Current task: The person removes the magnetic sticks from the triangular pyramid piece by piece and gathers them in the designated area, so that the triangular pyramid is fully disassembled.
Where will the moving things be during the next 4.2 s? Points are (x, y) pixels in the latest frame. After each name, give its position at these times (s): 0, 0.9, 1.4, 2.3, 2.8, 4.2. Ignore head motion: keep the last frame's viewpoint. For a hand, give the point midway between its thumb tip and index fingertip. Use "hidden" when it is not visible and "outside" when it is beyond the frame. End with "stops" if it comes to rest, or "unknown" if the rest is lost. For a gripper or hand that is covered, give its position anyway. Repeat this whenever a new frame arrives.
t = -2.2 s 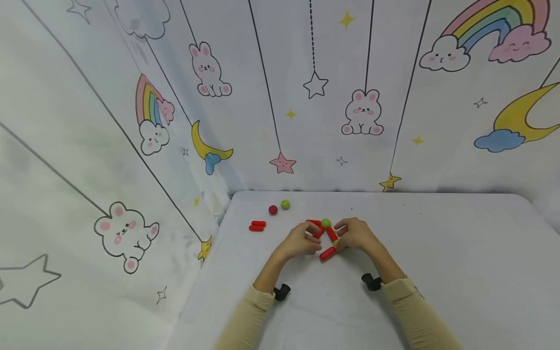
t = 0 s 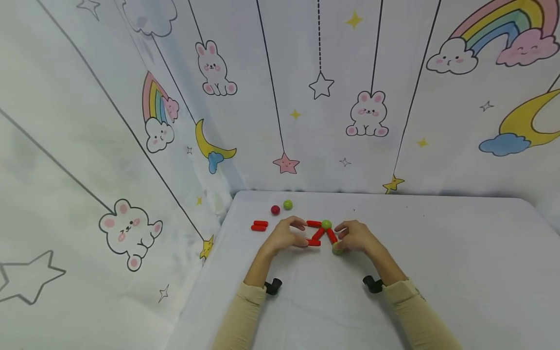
red magnetic stick: (312, 243) (279, 236) (263, 232) (258, 233) stops
green magnetic ball: (337, 249) (337, 249) (337, 249) (337, 249) (337, 249) (330, 260)
left hand: (309, 234) (275, 227) (257, 226) (251, 226) (251, 227) (301, 225)
right hand: (337, 241) (337, 241) (337, 241) (337, 241) (337, 242) (340, 230)

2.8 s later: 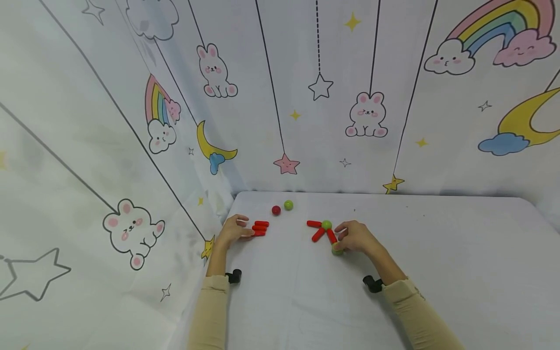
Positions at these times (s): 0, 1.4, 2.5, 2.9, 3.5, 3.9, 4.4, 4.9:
red magnetic stick: (318, 235) (319, 239) (320, 242) (320, 240) (320, 240) (320, 238) (304, 233) (287, 233)
red magnetic stick: (314, 224) (320, 227) stops
red magnetic stick: (332, 236) (331, 245) (327, 252) stops
green magnetic ball: (337, 249) (330, 259) (322, 266) stops
green magnetic ball: (326, 226) (332, 233) (331, 241) stops
left hand: (252, 227) (301, 224) (317, 235) (317, 233) (316, 232) (315, 231) (299, 224) (282, 225)
right hand: (337, 242) (340, 230) (333, 231) stops

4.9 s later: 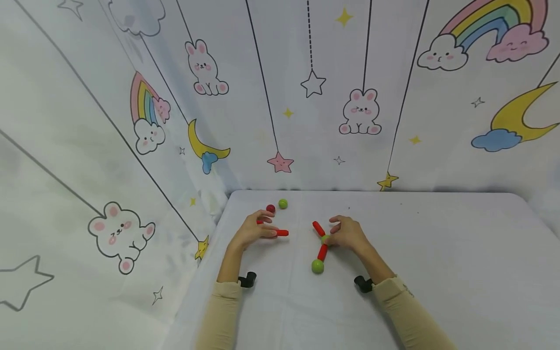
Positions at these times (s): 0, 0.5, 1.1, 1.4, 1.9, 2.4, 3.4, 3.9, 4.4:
red magnetic stick: (281, 232) (266, 233) (253, 235) stops
left hand: (276, 225) (261, 226) (247, 229) (245, 229) (244, 229) (250, 219) (300, 219) (311, 218) (313, 220)

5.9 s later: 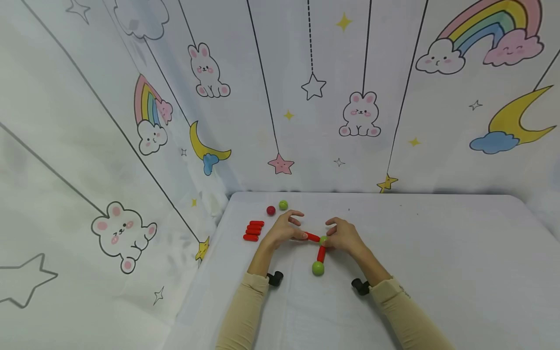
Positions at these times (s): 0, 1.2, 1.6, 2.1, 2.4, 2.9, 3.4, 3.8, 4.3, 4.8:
red magnetic stick: (312, 237) (290, 233) (274, 234) (253, 237) (245, 240) stops
left hand: (307, 225) (285, 223) (269, 224) (248, 227) (240, 230) (241, 235) (242, 235) (243, 234) (241, 231) (261, 218)

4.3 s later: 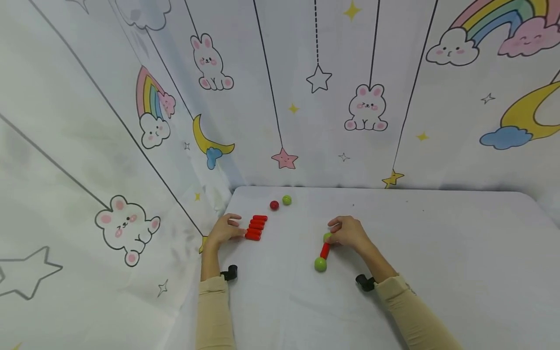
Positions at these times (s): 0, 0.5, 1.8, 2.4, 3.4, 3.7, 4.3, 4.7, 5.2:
green magnetic ball: (320, 264) (318, 264) (308, 254) (309, 246) (300, 229) (300, 221) (298, 211) (301, 208) (300, 206)
green magnetic ball: (328, 237) (325, 237) hidden hidden (343, 250) (342, 250) (340, 250) (344, 248) (344, 247)
left hand: (244, 226) (265, 213) (310, 246) (315, 239) (302, 223) (303, 214) (301, 206) (303, 203) (304, 203)
right hand: (330, 234) (327, 234) (324, 237) (323, 240) (328, 239) (327, 240) (333, 244) (340, 243) (342, 241)

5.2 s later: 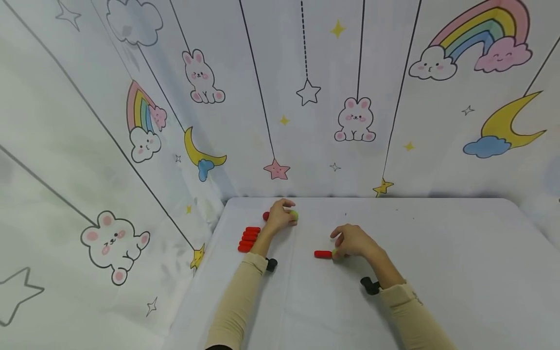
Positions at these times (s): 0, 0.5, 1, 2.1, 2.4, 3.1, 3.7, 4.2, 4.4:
red magnetic stick: (323, 254) (323, 256) (323, 257) (312, 257) (309, 258) (301, 256) (267, 253) (248, 254) (246, 254)
green magnetic ball: (337, 256) (337, 256) (337, 255) (326, 256) (322, 258) stops
left hand: (296, 212) (295, 212) (291, 212) (306, 249) (306, 249) (298, 246) (263, 245) (242, 243) (240, 244)
right hand: (335, 250) (335, 250) (335, 250) (324, 251) stops

